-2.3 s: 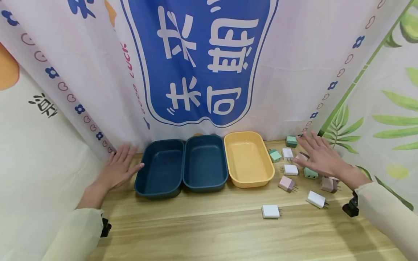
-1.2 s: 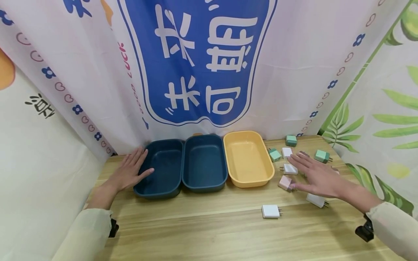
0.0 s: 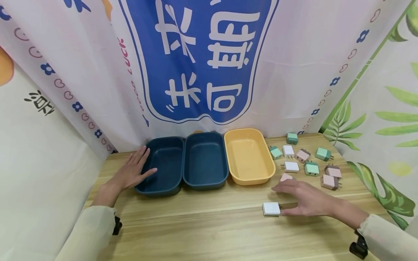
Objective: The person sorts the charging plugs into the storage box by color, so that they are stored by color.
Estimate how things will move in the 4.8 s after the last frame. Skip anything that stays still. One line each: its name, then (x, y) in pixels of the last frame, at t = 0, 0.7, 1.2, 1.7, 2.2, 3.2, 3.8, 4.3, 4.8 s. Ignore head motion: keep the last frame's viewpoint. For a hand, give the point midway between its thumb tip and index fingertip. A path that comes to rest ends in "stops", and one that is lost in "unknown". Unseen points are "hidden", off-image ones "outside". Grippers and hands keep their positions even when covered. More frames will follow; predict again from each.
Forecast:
white charging plug: (271, 209) (271, 209) (271, 209) (269, 209) (260, 207) (237, 190) (225, 180) (213, 172) (203, 163)
right hand: (270, 201) (261, 208) (261, 208) (260, 209) (252, 208) (229, 192) (217, 181) (205, 174) (195, 165)

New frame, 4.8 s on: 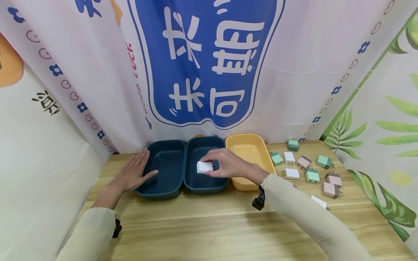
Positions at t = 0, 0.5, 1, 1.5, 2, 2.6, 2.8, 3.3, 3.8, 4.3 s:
white charging plug: (204, 167) (195, 162) (186, 158) (181, 154) (177, 152) (176, 149) (175, 150) (175, 152) (173, 163) (173, 163)
right hand: (197, 168) (187, 163) (179, 158) (174, 154) (171, 152) (169, 149) (169, 150) (169, 151) (170, 150) (175, 153)

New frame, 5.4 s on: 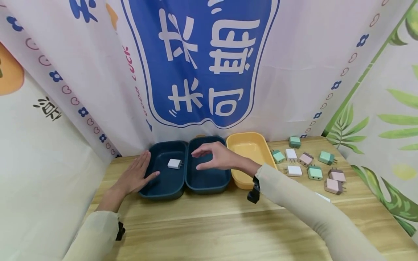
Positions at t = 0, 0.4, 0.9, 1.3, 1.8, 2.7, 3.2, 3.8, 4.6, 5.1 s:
right hand: (189, 161) (197, 163) (213, 166) (225, 167) (240, 171) (270, 176) (284, 180) (300, 189) (311, 198) (311, 201)

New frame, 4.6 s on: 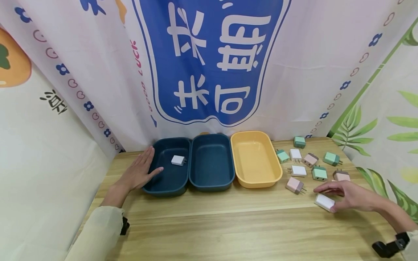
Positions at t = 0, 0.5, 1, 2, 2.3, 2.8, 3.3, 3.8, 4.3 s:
white charging plug: (325, 202) (325, 204) (324, 204) (317, 194) (315, 190) (304, 180) (290, 175) (280, 170) (268, 167)
right hand: (316, 199) (316, 202) (315, 203) (309, 194) (307, 189) (297, 181) (283, 176) (272, 170) (260, 168)

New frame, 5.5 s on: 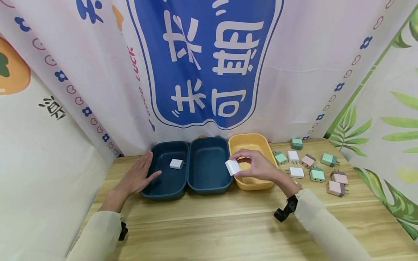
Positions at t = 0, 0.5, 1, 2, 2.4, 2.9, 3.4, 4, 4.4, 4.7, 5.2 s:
white charging plug: (233, 167) (220, 168) (210, 165) (192, 163) (188, 162) (183, 162) (180, 164) (181, 174) stops
right hand: (226, 168) (212, 168) (203, 167) (184, 163) (181, 162) (176, 162) (172, 163) (174, 162) (177, 161) (180, 162) (188, 163)

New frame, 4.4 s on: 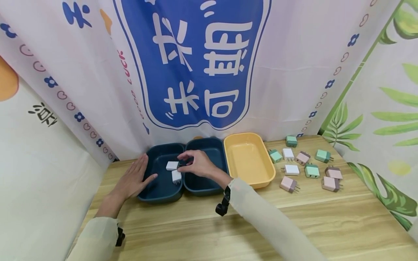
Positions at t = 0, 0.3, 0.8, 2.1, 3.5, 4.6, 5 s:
right hand: (173, 164) (175, 164) (183, 165) (207, 166) (231, 163) (250, 161) (258, 160)

